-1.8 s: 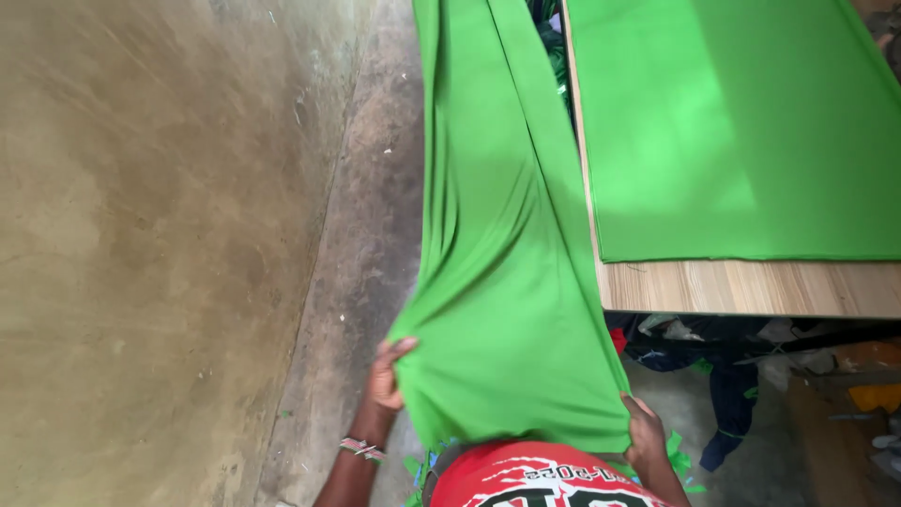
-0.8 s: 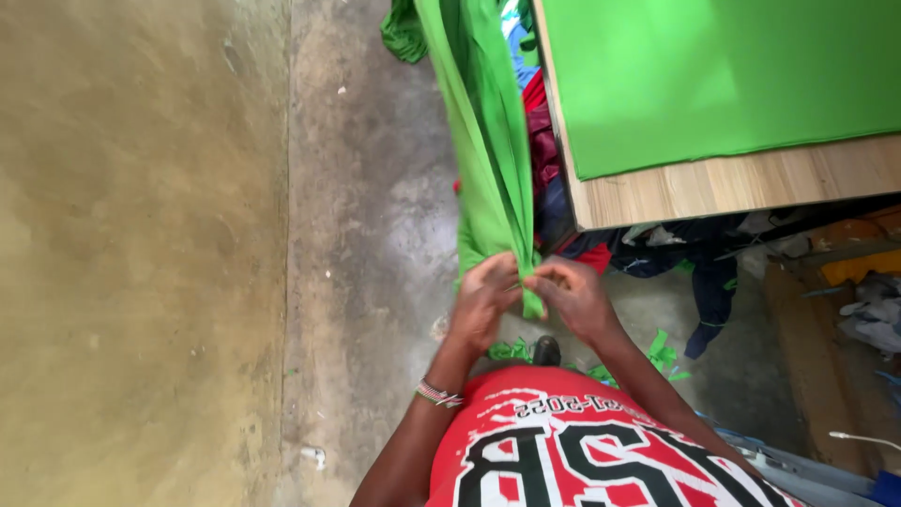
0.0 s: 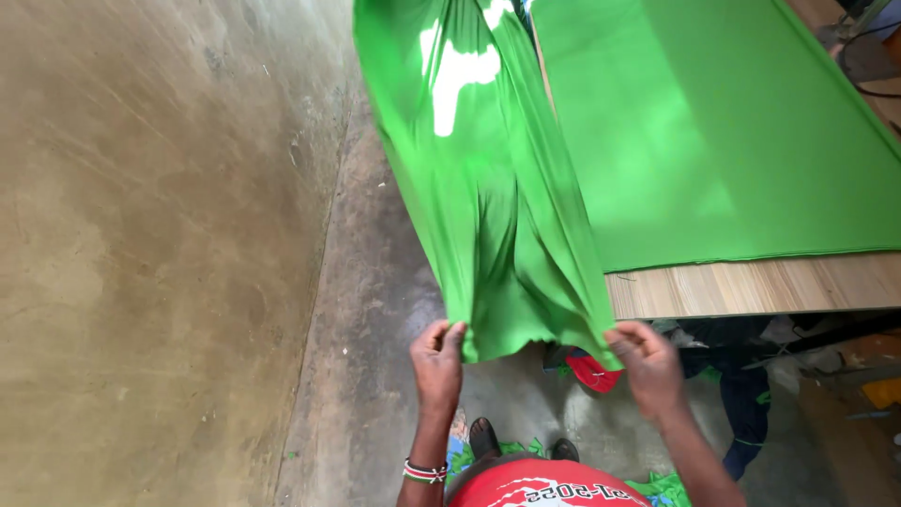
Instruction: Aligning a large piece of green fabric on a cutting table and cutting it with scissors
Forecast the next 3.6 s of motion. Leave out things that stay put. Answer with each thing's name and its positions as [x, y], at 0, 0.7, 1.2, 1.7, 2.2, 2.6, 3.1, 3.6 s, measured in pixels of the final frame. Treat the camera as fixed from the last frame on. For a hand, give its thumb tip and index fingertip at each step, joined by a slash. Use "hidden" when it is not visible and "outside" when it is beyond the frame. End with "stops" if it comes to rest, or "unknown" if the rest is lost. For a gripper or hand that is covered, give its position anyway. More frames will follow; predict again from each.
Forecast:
large green fabric sheet: [493, 176] [480, 179] [462, 178] [491, 199] [490, 185] [472, 195] [461, 197] [463, 213]
left hand: [459, 321]/[463, 325] [424, 334]/[429, 348] [496, 344]/[497, 353] [381, 333]/[384, 332] [501, 323]/[502, 318] [511, 311]/[515, 311] [504, 315]/[512, 320] [500, 328]/[510, 333]
right hand: [610, 337]/[614, 330] [621, 343]/[622, 326] [541, 362]/[547, 360] [633, 294]/[637, 288] [557, 324]/[561, 317] [520, 325]/[519, 318] [514, 332]/[516, 326] [515, 333]/[510, 326]

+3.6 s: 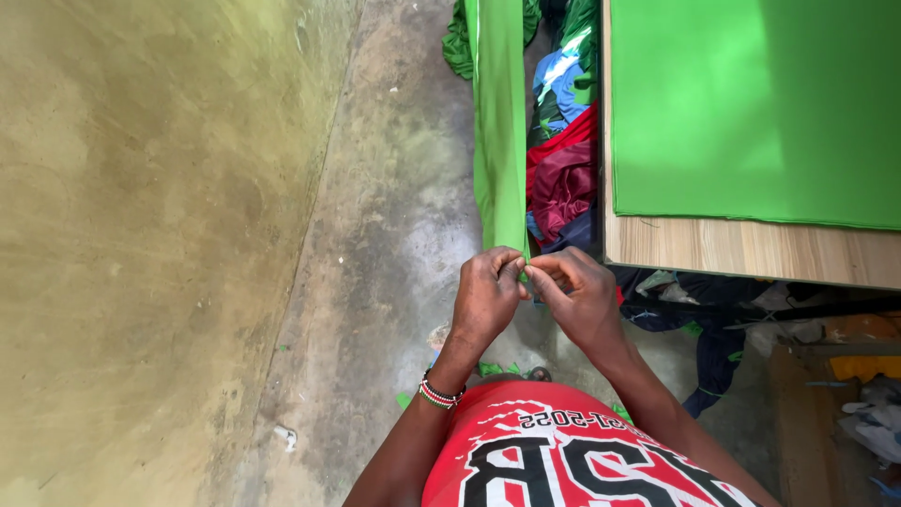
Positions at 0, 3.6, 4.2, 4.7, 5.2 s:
large green fabric sheet: [500, 127] [733, 10] [797, 43] [798, 57] [767, 101]
left hand: [518, 260]/[528, 266] [514, 168]/[514, 171] [572, 184]/[571, 188] [581, 193]/[579, 193] [598, 203]/[597, 207]
right hand: [536, 267]/[532, 259] outside outside outside outside

